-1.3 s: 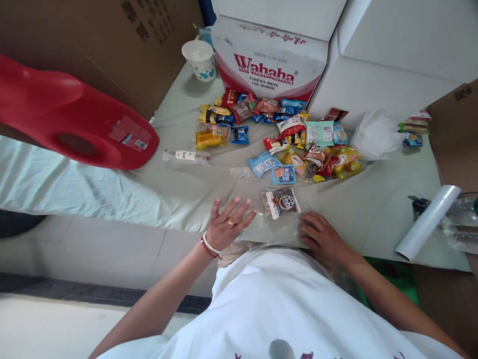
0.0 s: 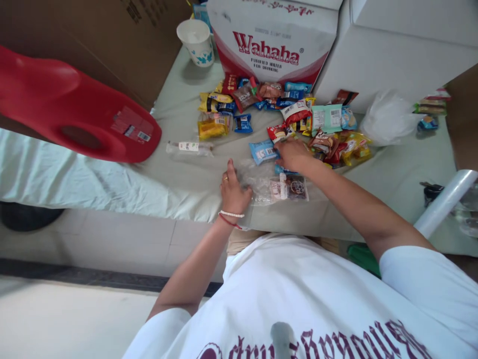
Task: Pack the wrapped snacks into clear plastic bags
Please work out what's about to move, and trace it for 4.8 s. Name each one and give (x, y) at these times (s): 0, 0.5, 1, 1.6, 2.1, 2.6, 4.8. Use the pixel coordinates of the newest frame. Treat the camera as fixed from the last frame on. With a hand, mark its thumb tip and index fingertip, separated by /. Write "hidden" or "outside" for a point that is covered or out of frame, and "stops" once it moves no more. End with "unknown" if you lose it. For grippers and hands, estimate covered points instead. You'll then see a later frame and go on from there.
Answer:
brown and white snack packet: (288, 188) (284, 189) (293, 187) (297, 192) (271, 185) (276, 186) hidden
clear plastic wrap sheet: (273, 183) (275, 189) (294, 187) (296, 192) (271, 185) (277, 186) hidden
left hand: (248, 187)/(231, 160) (244, 184)/(245, 184) (285, 187)/(286, 190) (295, 192)/(293, 190) (276, 189)/(267, 174) (275, 184)/(263, 171) (248, 203)/(250, 190)
right hand: (277, 162)/(276, 152) (292, 196)/(284, 197) (291, 206)/(279, 205) (313, 186)/(312, 187) (282, 183)/(281, 184) (283, 176)/(285, 179) unknown

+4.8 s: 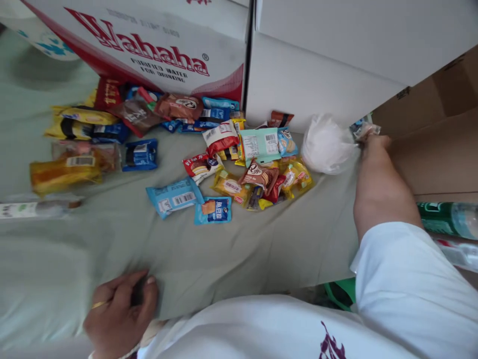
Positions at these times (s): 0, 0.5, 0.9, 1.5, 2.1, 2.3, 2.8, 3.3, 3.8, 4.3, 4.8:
clear plastic wrap sheet: hidden hidden (370, 190) (222, 266) (202, 274) (215, 278) (203, 268) (220, 253) (205, 263) (214, 268) (202, 261)
left hand: (153, 285)/(152, 268) (152, 279)/(151, 275) (136, 288)/(140, 282) (216, 278)/(218, 276) (193, 297)/(198, 298) (180, 300)/(190, 298) (187, 282)/(199, 273) (151, 272)/(161, 271) (162, 266)/(169, 266) (144, 283)/(162, 269) (185, 264)/(192, 263)

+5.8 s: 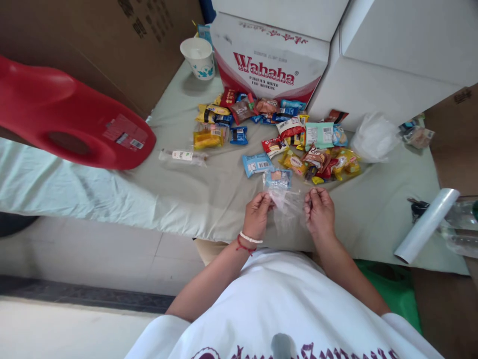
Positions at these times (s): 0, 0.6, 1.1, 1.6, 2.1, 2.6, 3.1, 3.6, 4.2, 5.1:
clear plastic wrap sheet: (286, 207) (276, 205) (280, 217) (297, 215) (268, 210) (262, 213) (265, 212) (260, 207) (258, 202) (256, 208)
light blue snack packet: (257, 165) (257, 165) (257, 165) (257, 165) (257, 165) (257, 165) (257, 165) (265, 134) (269, 136) (276, 139)
small dark blue snack packet: (238, 135) (238, 135) (238, 135) (238, 135) (238, 135) (238, 135) (238, 135) (238, 135) (235, 141) (234, 144)
left hand: (273, 194)/(273, 199) (240, 182)/(239, 192) (247, 235)/(239, 232) (288, 213)/(297, 204) (254, 214)/(247, 193) (241, 209)/(235, 189) (238, 208)/(237, 190) (239, 209)/(237, 189) (238, 207)/(237, 188) (237, 214)/(236, 193)
right hand: (312, 187)/(313, 193) (325, 188)/(317, 190) (317, 210)/(314, 199) (315, 178)/(309, 162) (300, 206)/(300, 192) (282, 206)/(288, 201) (306, 177)/(303, 177) (260, 141)/(261, 126) (253, 144)/(251, 136) unknown

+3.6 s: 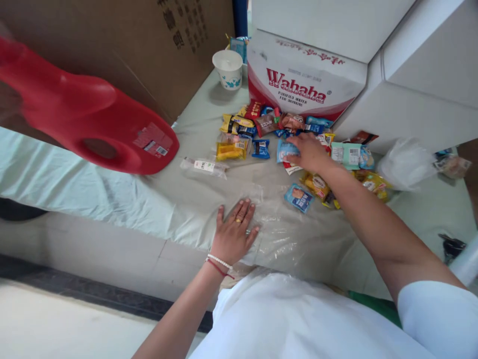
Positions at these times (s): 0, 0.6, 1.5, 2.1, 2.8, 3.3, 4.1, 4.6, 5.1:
clear plastic wrap sheet: (278, 227) (276, 222) (275, 229) (271, 234) (271, 232) (276, 235) (271, 238) (273, 237) (270, 220)
light blue snack packet: (288, 151) (292, 153) (298, 157) stops
blue cracker packet: (298, 197) (298, 197) (298, 197) (294, 195) (304, 245) (283, 235) (268, 237) (272, 241) (272, 241)
blue cracker packet: (319, 123) (319, 123) hidden (296, 192) (308, 241) (284, 234) (269, 235) (272, 239) (272, 239)
small dark blue snack packet: (261, 149) (256, 155) stops
left hand: (256, 228)/(255, 206) (255, 226)/(255, 205) (254, 233)/(255, 210) (238, 240)/(239, 218) (251, 229)/(250, 208) (256, 227)/(253, 206) (247, 223)/(249, 205) (226, 266)/(244, 261) (234, 223)/(230, 226)
right hand: (283, 158)/(285, 142) (275, 159)/(273, 150) unknown

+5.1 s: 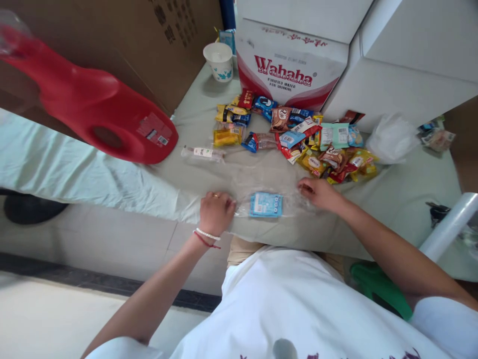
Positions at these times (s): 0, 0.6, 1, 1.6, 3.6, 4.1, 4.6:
clear plastic wrap sheet: (267, 197) (262, 195) (259, 206) (275, 205) hidden hidden hidden
left hand: (234, 202)/(230, 206) (245, 191)/(238, 188) (230, 203)/(229, 203) (266, 211)/(270, 200) (257, 208)/(259, 206) (259, 207)/(261, 205) (254, 209)/(257, 209)
right hand: (299, 189)/(297, 190) (268, 176)/(266, 177) (277, 218)/(259, 217) (296, 199)/(296, 194) unknown

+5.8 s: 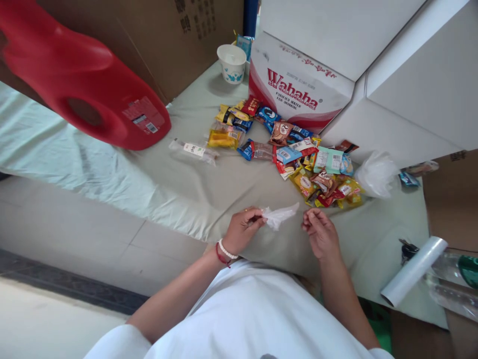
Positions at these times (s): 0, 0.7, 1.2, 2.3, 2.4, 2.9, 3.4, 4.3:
clear plastic wrap sheet: (279, 215) (284, 215) (284, 219) (278, 229) (281, 229) (276, 229) (279, 222) (284, 222)
left hand: (266, 219)/(267, 221) (267, 221)/(276, 220) (254, 209)/(249, 204) (259, 206)/(254, 203) (259, 203)/(253, 202) (268, 207)/(265, 207) (263, 204)/(255, 201) (268, 202)/(262, 202)
right hand: (307, 215)/(308, 213) (291, 224)/(289, 224) (324, 224)/(322, 223) (283, 223)/(277, 226) (284, 226)/(278, 228) (286, 229)/(280, 230) (285, 217)/(280, 215) (300, 203)/(300, 207)

